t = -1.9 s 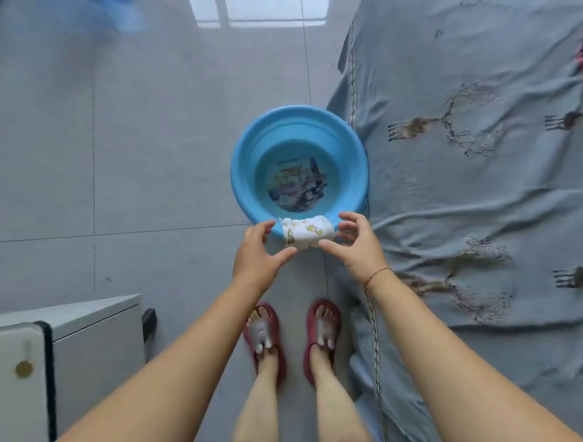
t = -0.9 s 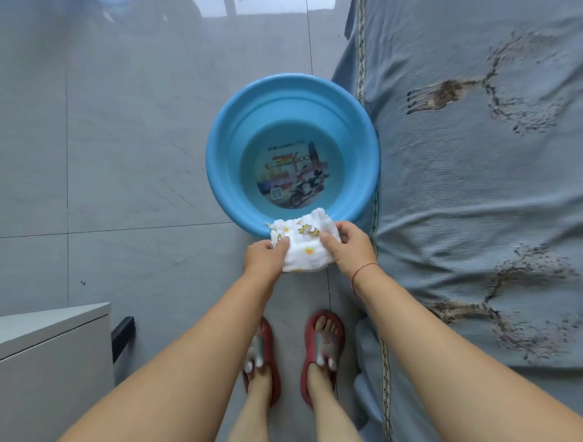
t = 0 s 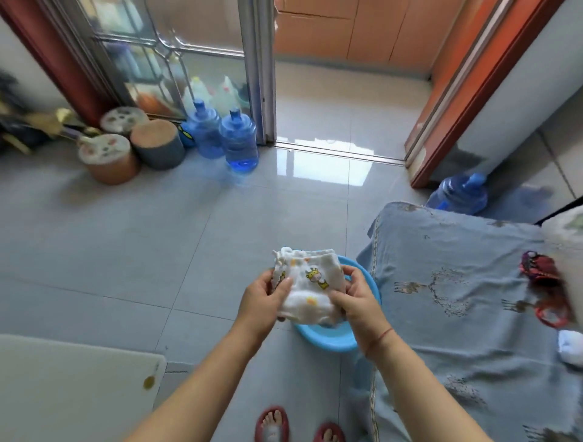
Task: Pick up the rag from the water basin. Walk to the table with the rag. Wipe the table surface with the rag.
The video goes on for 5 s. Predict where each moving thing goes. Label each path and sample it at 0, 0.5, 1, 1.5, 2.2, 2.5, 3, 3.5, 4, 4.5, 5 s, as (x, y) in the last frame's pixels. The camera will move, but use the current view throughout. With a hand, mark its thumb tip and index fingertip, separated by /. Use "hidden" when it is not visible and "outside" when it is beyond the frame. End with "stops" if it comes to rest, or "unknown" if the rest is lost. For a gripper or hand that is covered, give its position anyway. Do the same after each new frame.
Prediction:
white rag with giraffe print: (309, 287) (168, 405) hidden hidden hidden hidden hidden hidden hidden hidden hidden
left hand: (290, 280)/(294, 278) (127, 419)/(139, 410) unknown
right hand: (328, 295)/(329, 272) (215, 384)/(191, 354) unknown

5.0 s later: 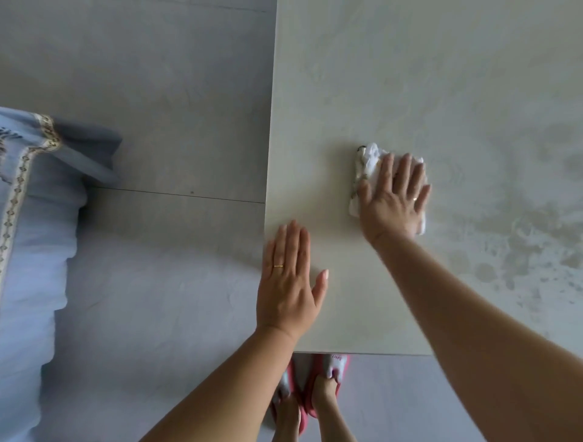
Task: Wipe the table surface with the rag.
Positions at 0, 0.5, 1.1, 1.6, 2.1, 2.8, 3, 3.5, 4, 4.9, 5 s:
white rag with giraffe print: (388, 189) (354, 163) (302, 172) (311, 162) (325, 114) (321, 77) (333, 61) (336, 38) (361, 17) outside outside
left hand: (322, 267)/(301, 230) (319, 271)/(298, 232) (318, 272)/(297, 231) (318, 272)/(297, 232) (306, 167)/(283, 130) (316, 156)/(291, 126) (316, 158)/(291, 123) (316, 159)/(290, 121) (318, 146)/(291, 113) (329, 78)/(300, 48) (328, 78)/(300, 48)
right hand: (364, 179)/(391, 154) (322, 160)/(345, 132) (283, 187)/(275, 156) (296, 171)/(287, 142) (311, 122)/(310, 93) (298, 77)/(312, 50) (319, 66)/(319, 40) (325, 39)/(323, 15) (344, 17)/outside outside outside

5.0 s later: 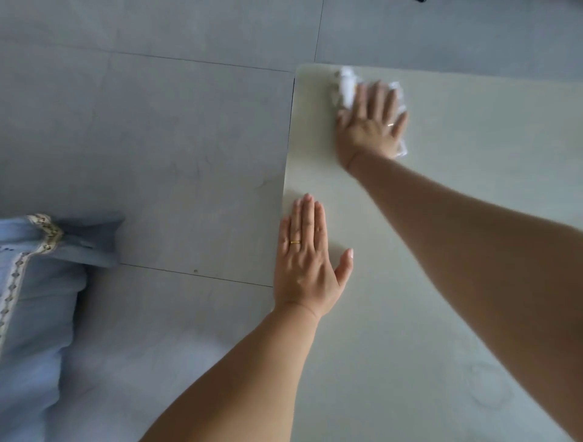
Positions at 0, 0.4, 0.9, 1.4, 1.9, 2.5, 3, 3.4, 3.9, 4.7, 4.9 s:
white rag with giraffe print: (370, 111) (362, 87) (438, 91) (492, 108) (472, 156) (423, 209) (475, 201) (444, 243) (491, 258) (447, 371) (513, 364)
left hand: (345, 246)/(313, 204) (345, 247)/(313, 204) (343, 247)/(312, 205) (344, 247)/(312, 204) (343, 246)/(311, 204) (343, 247)/(312, 203) (375, 319)/(351, 272) (371, 318)/(347, 271) (371, 320)/(349, 271) (381, 423)/(359, 366) (381, 423)/(360, 366)
right hand: (341, 112)/(359, 84) (341, 78)/(356, 54) (417, 78)/(438, 59) (469, 103)/(490, 81) (448, 155)/(468, 128) (395, 219)/(413, 181) (443, 210)/(459, 171) (430, 259)/(428, 219) (464, 269)/(475, 232) (426, 387)/(422, 340) (476, 361)/(502, 326)

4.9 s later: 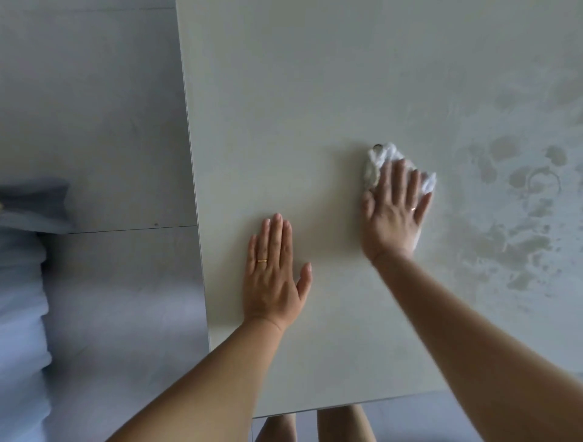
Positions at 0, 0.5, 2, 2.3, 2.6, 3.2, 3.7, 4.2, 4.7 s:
white rag with giraffe print: (399, 189) (383, 227) (358, 373) (465, 354) (374, 376) (433, 351) (438, 304) (450, 256) (453, 215)
left hand: (304, 261)/(282, 224) (299, 259)/(281, 223) (307, 321)/(290, 284) (309, 322)/(290, 284) (311, 322)/(288, 284) (376, 282)/(354, 246) (379, 286)/(353, 247) (375, 284)/(352, 247) (374, 285)/(350, 248)
right hand: (370, 193)/(390, 164) (353, 233)/(374, 201) (332, 390)/(340, 348) (440, 365)/(451, 327) (351, 401)/(350, 358) (411, 371)/(409, 331) (425, 325)/(419, 287) (432, 270)/(428, 235) (435, 228)/(432, 194)

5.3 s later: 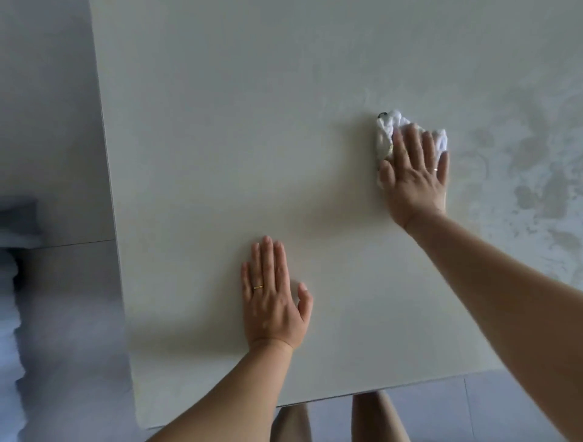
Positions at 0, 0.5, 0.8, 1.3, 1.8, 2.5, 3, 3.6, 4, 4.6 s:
white rag with giraffe print: (412, 151) (411, 135) (353, 132) (346, 94) (358, 48) (290, 50) (291, 19) outside outside outside
left hand: (296, 283)/(272, 245) (298, 276)/(273, 240) (291, 177)/(267, 141) (290, 147)/(264, 116) (291, 150)/(264, 118) (289, 130)/(261, 98) (295, 78)/(266, 48) (294, 81)/(269, 53) stops
right hand: (384, 162)/(399, 129) (383, 141)/(401, 106) (343, 157)/(332, 121) (333, 110)/(325, 79) (339, 53)/(337, 23) (271, 61)/(265, 29) (270, 27)/outside outside outside outside

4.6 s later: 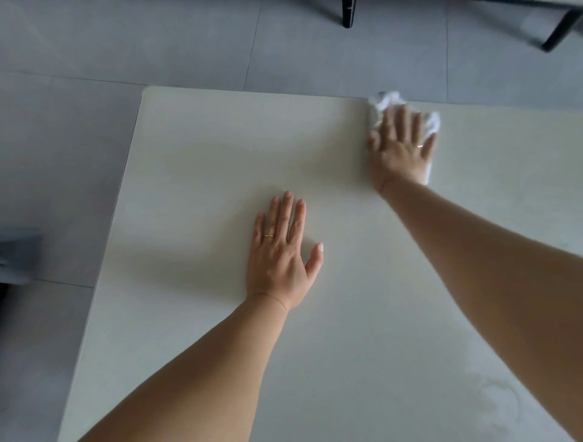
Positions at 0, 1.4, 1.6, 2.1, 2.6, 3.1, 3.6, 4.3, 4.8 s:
white rag with giraffe print: (402, 133) (516, 216) (435, 248) (445, 310) (446, 365) outside outside outside outside
left hand: (315, 243)/(297, 204) (377, 263)/(354, 221) (378, 264)/(355, 221) (381, 264)/(356, 219) (379, 263)/(355, 218) (376, 263)/(356, 218) outside/(413, 407) outside/(401, 417) outside/(406, 420)
right hand: (377, 133)/(392, 107) (482, 212)/(504, 186) (412, 263)/(411, 227) (425, 323)/(425, 283) (427, 390)/(421, 343) outside/(425, 421) outside outside outside

